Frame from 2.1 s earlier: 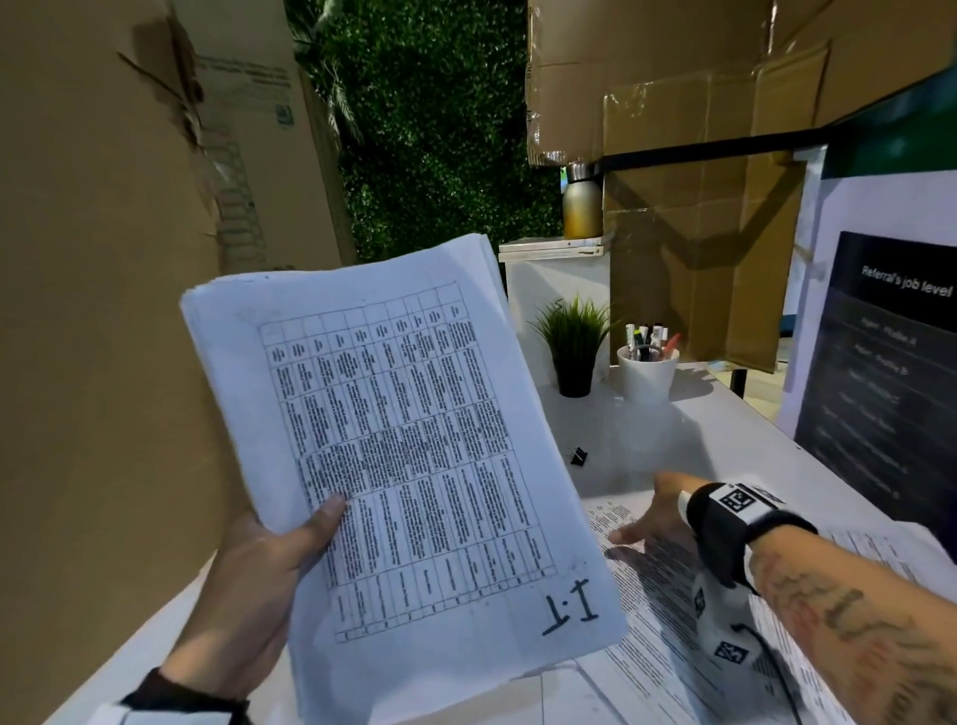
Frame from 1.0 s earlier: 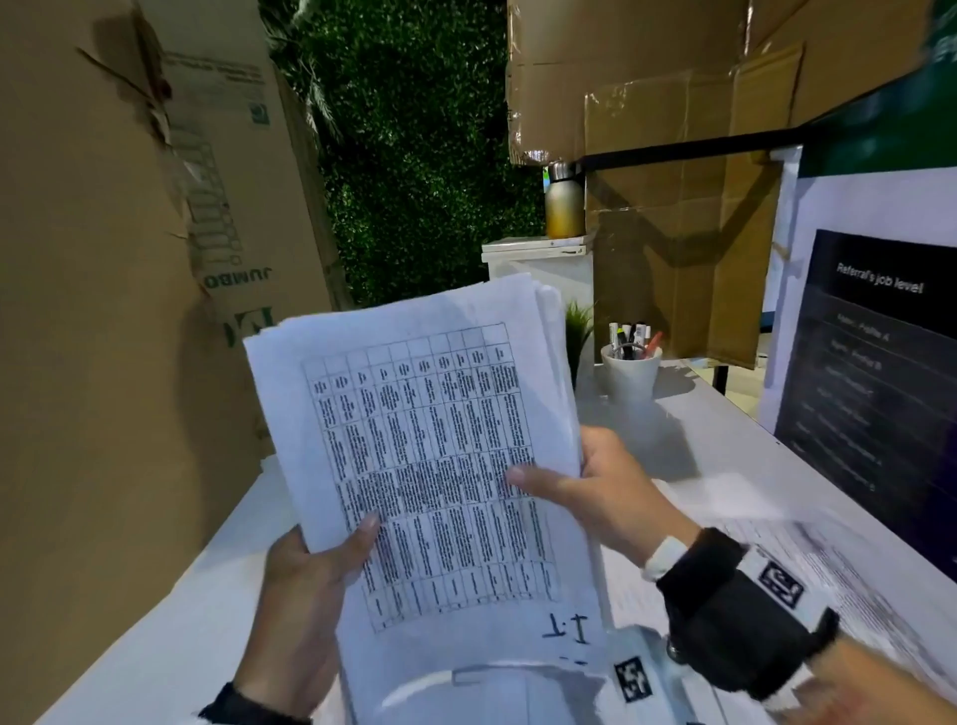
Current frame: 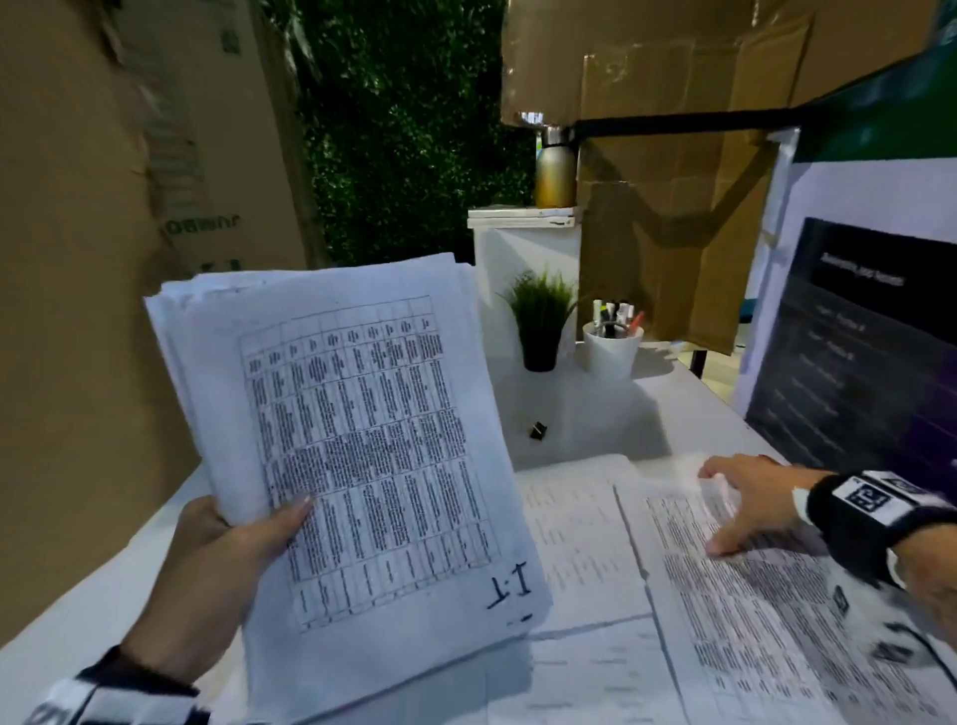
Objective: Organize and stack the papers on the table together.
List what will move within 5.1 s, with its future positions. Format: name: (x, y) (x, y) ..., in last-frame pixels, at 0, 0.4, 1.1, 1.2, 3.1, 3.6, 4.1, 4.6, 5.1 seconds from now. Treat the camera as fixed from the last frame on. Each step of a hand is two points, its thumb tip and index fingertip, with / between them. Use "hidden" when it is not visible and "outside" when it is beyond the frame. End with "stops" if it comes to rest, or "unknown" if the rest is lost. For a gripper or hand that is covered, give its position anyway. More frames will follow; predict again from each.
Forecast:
stack of printed papers marked I.T: (359, 456) (230, 413) (227, 391) (227, 395) (326, 411) (376, 393) (439, 370) (444, 404) (440, 445)
printed paper marked ADM: (763, 613) (645, 548) (563, 516) (563, 516) (601, 596) (610, 413) hidden hidden hidden
left hand: (314, 498)/(316, 492) (131, 467)/(151, 453) (140, 454)/(162, 427) (160, 451)/(198, 440) (280, 463)/(292, 423) unknown
right hand: (710, 565)/(700, 484) (688, 435)/(692, 442) (539, 477)/(547, 434) (525, 498)/(528, 443) (602, 562)/(619, 513) (581, 407)/(573, 390) (540, 383)/(553, 343) (546, 391)/(535, 362) (520, 412)/(516, 370)

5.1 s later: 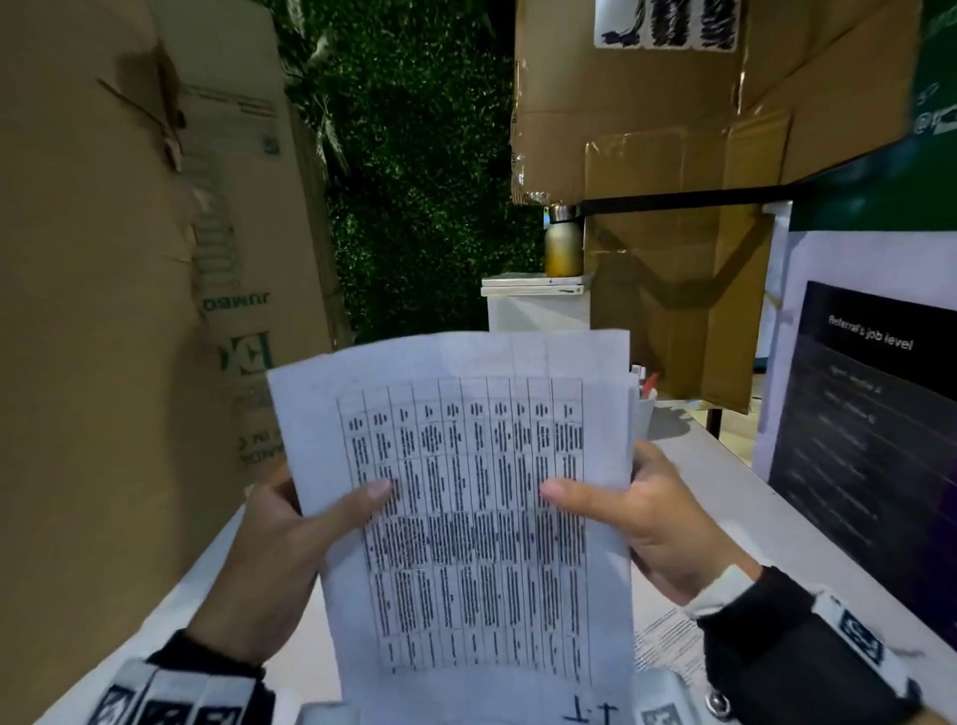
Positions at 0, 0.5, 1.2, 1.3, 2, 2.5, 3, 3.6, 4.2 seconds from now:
stack of printed papers marked I.T: (471, 535) (472, 546) (489, 553) (486, 552) (399, 493) (434, 514) (488, 511) (506, 521) (506, 515)
printed paper sheet: (665, 650) (665, 650) (665, 650) (665, 650) (665, 650) (660, 690) (612, 438) hidden hidden
left hand: (376, 541)/(387, 449) (408, 501)/(390, 476) (418, 629)/(426, 511) (412, 619)/(417, 522) (326, 516)/(335, 502) (356, 540)/(368, 525) (413, 533)/(423, 515) (432, 551)/(393, 470) (409, 455)/(423, 427)
right hand: (548, 499)/(541, 452) (543, 490)/(537, 458) (535, 527)/(549, 489) (529, 534)/(548, 495) outside/(592, 578) (608, 650)/(603, 609) (623, 474)/(590, 483) (581, 548)/(579, 493) (571, 451)/(569, 412)

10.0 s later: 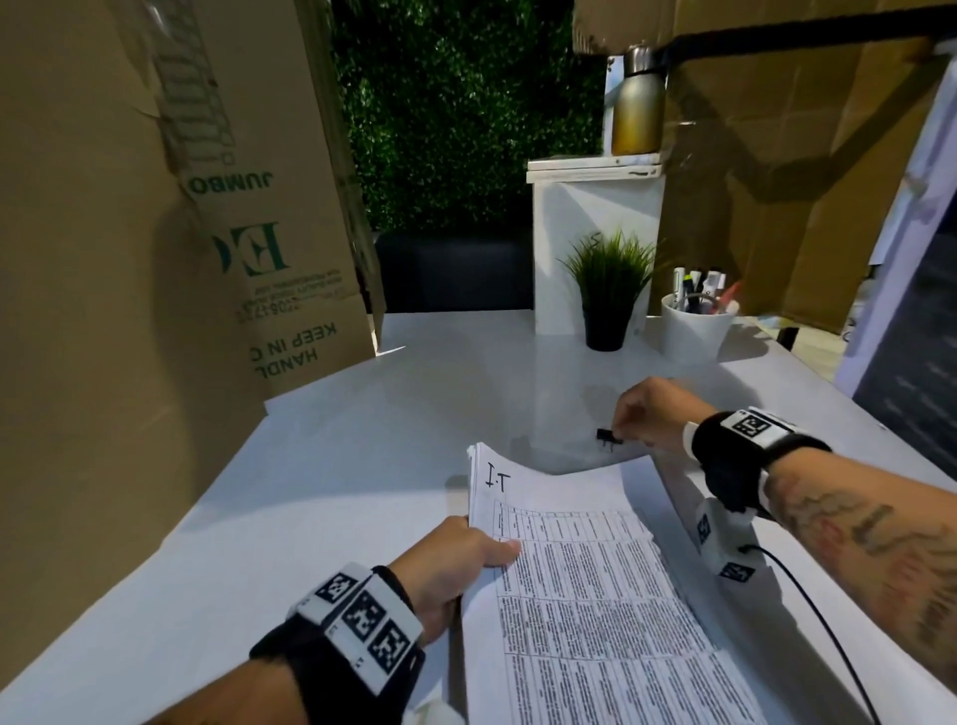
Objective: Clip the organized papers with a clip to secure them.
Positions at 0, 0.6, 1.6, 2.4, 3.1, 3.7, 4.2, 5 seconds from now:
stack of printed papers marked I.T: (591, 620) (598, 612) (602, 604) (603, 605) (635, 544) (687, 550) (692, 538) (718, 528)
black binder clip: (607, 437) (606, 438) (598, 418) (570, 471) (720, 331) (768, 353) (685, 358) (729, 342)
left hand: (512, 553)/(520, 540) (512, 551)/(522, 537) (517, 550)/(520, 537) (521, 550)/(515, 535) (573, 468)/(552, 484) (626, 492)/(587, 492) (629, 468)/(611, 502) (602, 471)/(635, 475)
right hand: (624, 433)/(619, 433) (612, 423)/(604, 431) (607, 414)/(607, 413) (580, 473)/(560, 451) (738, 360)/(723, 333) (793, 366)/(771, 351) (728, 382)/(682, 274) (712, 365)/(712, 320)

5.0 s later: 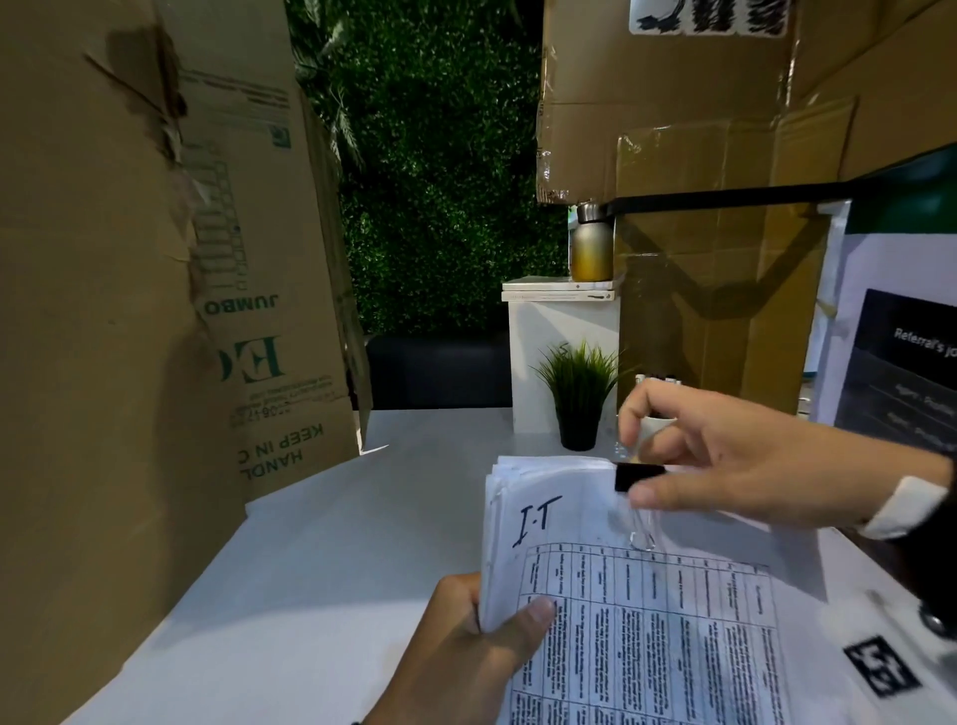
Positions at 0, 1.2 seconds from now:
stack of printed papers marked I.T: (650, 643) (561, 724)
black binder clip: (639, 477) (537, 581)
left hand: (553, 587)/(578, 591) outside
right hand: (625, 497)/(626, 457) outside

